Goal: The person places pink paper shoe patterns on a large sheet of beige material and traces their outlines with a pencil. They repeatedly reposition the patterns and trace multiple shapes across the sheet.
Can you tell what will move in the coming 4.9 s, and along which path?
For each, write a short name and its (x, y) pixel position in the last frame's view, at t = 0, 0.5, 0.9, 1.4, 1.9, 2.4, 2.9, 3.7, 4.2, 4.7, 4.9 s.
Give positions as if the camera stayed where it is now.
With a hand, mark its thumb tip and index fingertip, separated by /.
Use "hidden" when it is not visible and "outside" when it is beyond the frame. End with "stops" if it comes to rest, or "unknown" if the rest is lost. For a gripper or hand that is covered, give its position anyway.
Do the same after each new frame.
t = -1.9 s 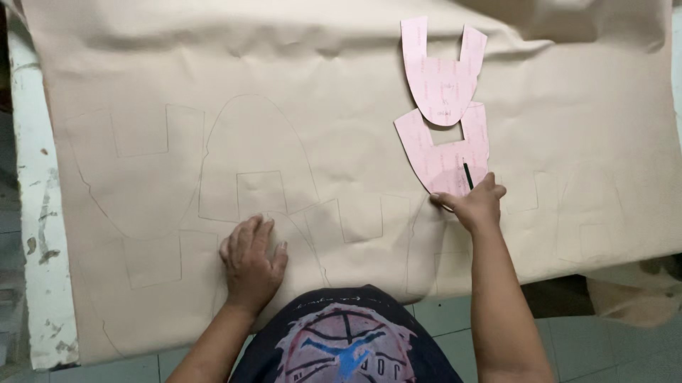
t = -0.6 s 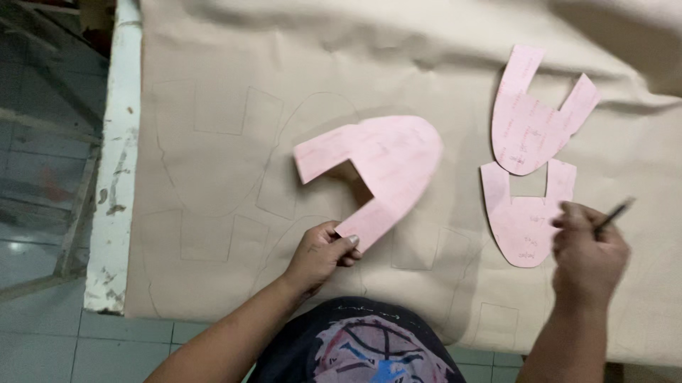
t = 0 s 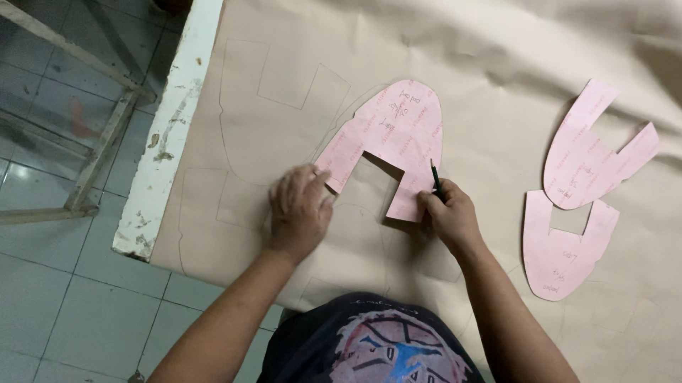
pink paper shoe pattern: (394, 130) (379, 131) (382, 128) (378, 126) (376, 125) (390, 140) (503, 262) outside (390, 356) (353, 333) outside
dark pencil: (437, 181) (431, 181) (432, 175) (425, 171) (430, 168) (442, 165) (514, 305) outside outside (427, 356) (404, 348)
left hand: (330, 204)/(324, 176) (305, 187)/(305, 170) (307, 186)/(305, 171) (300, 183)/(303, 167) (300, 180)/(302, 166) (295, 178)/(298, 160) (327, 278)/(334, 247) (319, 321)/(321, 295) (322, 365)/(328, 347) (287, 364)/(295, 359) outside
right hand: (424, 194)/(423, 194) (414, 192)/(422, 184) (416, 188)/(426, 184) (410, 186)/(420, 185) (425, 172)/(427, 170) (423, 174)/(425, 181) (494, 299)/(494, 302) outside outside (414, 360)/(410, 347) (394, 350)/(393, 333)

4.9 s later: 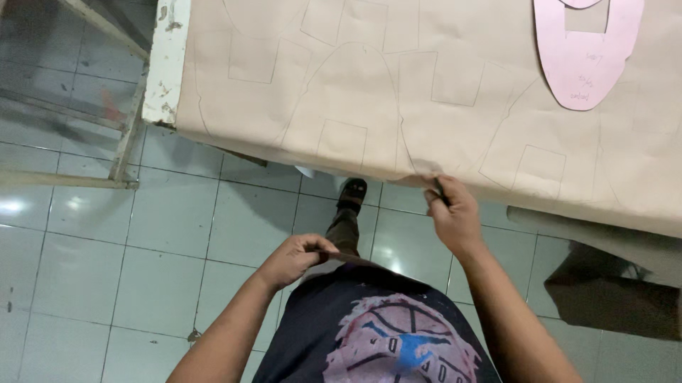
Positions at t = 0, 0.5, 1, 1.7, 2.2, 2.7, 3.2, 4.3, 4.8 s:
pink paper shoe pattern: (352, 259) (325, 238) (345, 256) (349, 276) (364, 256) (370, 185) (427, 167) (579, 160) (574, 141)
dark pencil: (439, 189) (374, 179) (407, 163) (366, 160) (376, 157) (420, 201) (462, 223) (571, 222) (575, 206)
large beige sheet: (432, 90) (432, 90) (432, 90) (432, 90) (432, 90) (432, 90) (432, 90) (436, 99) (425, 125)
left hand: (325, 254)/(332, 253) (291, 224)/(297, 225) (308, 231)/(307, 228) (304, 284)/(313, 278) (310, 252)/(318, 246) (312, 208)/(318, 200) (264, 165)/(266, 164) (229, 185)/(231, 176) (179, 194)/(189, 185)
right hand: (429, 193)/(425, 179) (382, 191)/(375, 165) (419, 172)/(412, 145) (388, 165)/(367, 147) (382, 170)/(374, 152) (411, 211)/(406, 214) (451, 220)/(444, 218) (564, 212)/(565, 210) (561, 198)/(562, 193)

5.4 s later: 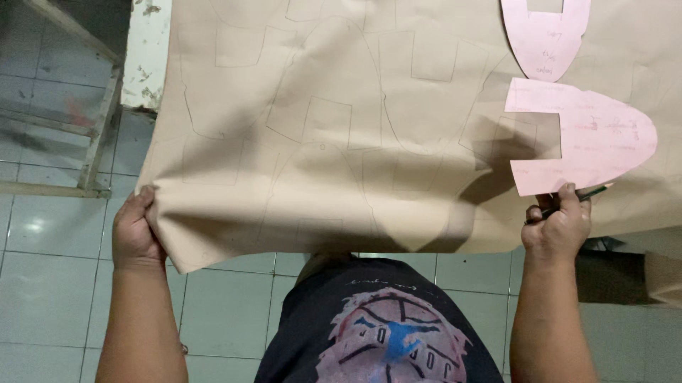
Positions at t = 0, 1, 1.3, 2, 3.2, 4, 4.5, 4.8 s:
pink paper shoe pattern: (597, 136) (520, 210) (580, 259) (648, 286) outside outside (667, 112) outside
dark pencil: (581, 198) (522, 265) (542, 303) (581, 318) outside (654, 277) (674, 162) outside
large beige sheet: (410, 122) (397, 130) (402, 129) (415, 106) (436, 102) (453, 115) (467, 116) (486, 114)
left hand: (144, 190)/(156, 183) (131, 178)/(157, 169) (126, 179)/(150, 167) (136, 162)/(155, 157) (121, 170)/(140, 167) (119, 197)/(141, 186) (128, 205)/(151, 193) (136, 212)/(161, 197)
right hand: (570, 186)/(573, 180) (499, 261)/(501, 259) (529, 286)/(534, 289) (585, 298)/(589, 299) outside (631, 258)/(633, 262) (624, 146)/(631, 151) outside

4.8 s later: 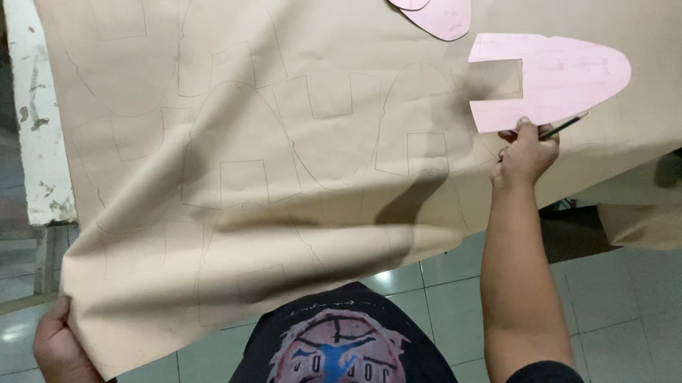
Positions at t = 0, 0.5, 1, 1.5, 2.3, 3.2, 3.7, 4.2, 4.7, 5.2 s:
pink paper shoe pattern: (563, 77) (440, 131) (329, 111) (278, 51) (303, 25) (308, 10) outside outside stops
dark pencil: (559, 128) (478, 171) (405, 138) (376, 88) (406, 64) (388, 32) (386, 16) (384, 17) stops
large beige sheet: (336, 138) (340, 137) (338, 101) (313, 79) stops
left hand: (59, 299)/(86, 278) (88, 288)/(104, 278) (127, 270)/(120, 273) (144, 177)/(80, 175) (230, 112)/(215, 89) (293, 86)/(276, 47) stops
right hand: (525, 118)/(530, 118) (451, 176)/(457, 173) (381, 155)/(380, 151) (355, 107)/(353, 102) (383, 78)/(386, 77) (375, 56)/(381, 29) (373, 47)/(386, 17) (377, 38)/(380, 8) (375, 41)/(377, 3) (373, 39)/(373, 0)

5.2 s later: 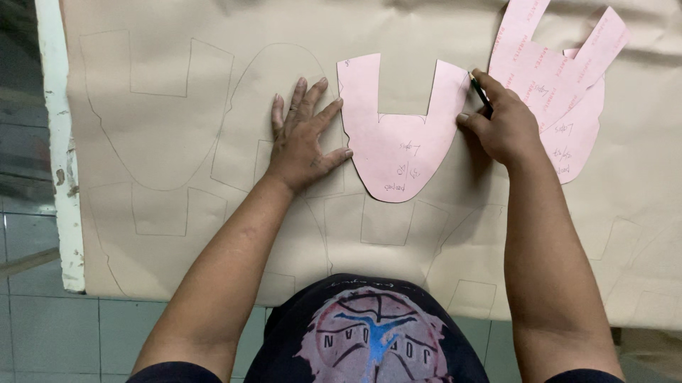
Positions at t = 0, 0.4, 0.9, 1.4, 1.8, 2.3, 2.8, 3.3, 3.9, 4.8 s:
pink paper shoe pattern: (399, 149) (398, 148) (398, 147) (399, 148) (406, 146) (405, 136) stops
pink paper shoe pattern: (538, 85) (538, 85) (538, 85) (538, 85) (587, 59) stops
dark pencil: (481, 94) (479, 93) (479, 93) (479, 93) (539, 66) (429, 85) (381, 134) (370, 134) (359, 33) (418, 18)
left hand: (352, 157)/(340, 103) (351, 156)/(339, 102) (352, 157)/(341, 102) (354, 157)/(342, 101) (373, 162)/(369, 152) (384, 166)/(397, 143) (401, 185)/(401, 167) (410, 179)/(420, 154) (390, 101)/(376, 77) (382, 137)/(382, 88)
right hand: (459, 121)/(477, 71) (459, 119)/(475, 71) (459, 119)/(475, 71) (459, 119)/(476, 72) (519, 82)/(524, 77) (403, 100)/(408, 84) (372, 134)/(364, 122) (359, 145)/(366, 146) (346, 47)/(353, 48) (400, 20)/(409, 24)

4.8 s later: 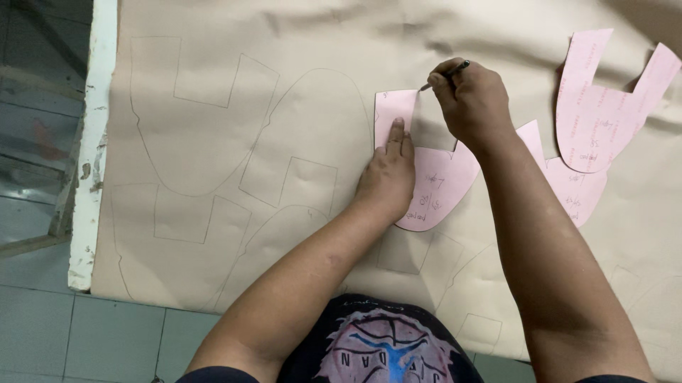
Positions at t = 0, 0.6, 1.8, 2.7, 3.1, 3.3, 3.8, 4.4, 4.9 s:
pink paper shoe pattern: (432, 183) (432, 183) (432, 183) (432, 183) (432, 183) (422, 186) (568, 161) (625, 217) outside
dark pencil: (448, 74) (459, 143) (528, 135) (393, 198) (471, 142) (498, 158) (633, 177) (668, 247) outside
left hand: (400, 175)/(404, 130) (406, 198)/(398, 155) (398, 183)/(433, 166) (379, 147)/(392, 146) (372, 143)/(386, 143) (376, 140)/(385, 128) (365, 139)/(379, 116) (414, 223)/(410, 192) (413, 223)/(408, 192)
right hand: (432, 74)/(438, 78) (445, 144)/(447, 146) (513, 134)/(515, 133) (378, 196)/(385, 191) (463, 153)/(462, 150) (475, 161)/(485, 159) (611, 156)/(607, 163) (662, 228)/(637, 214) outside

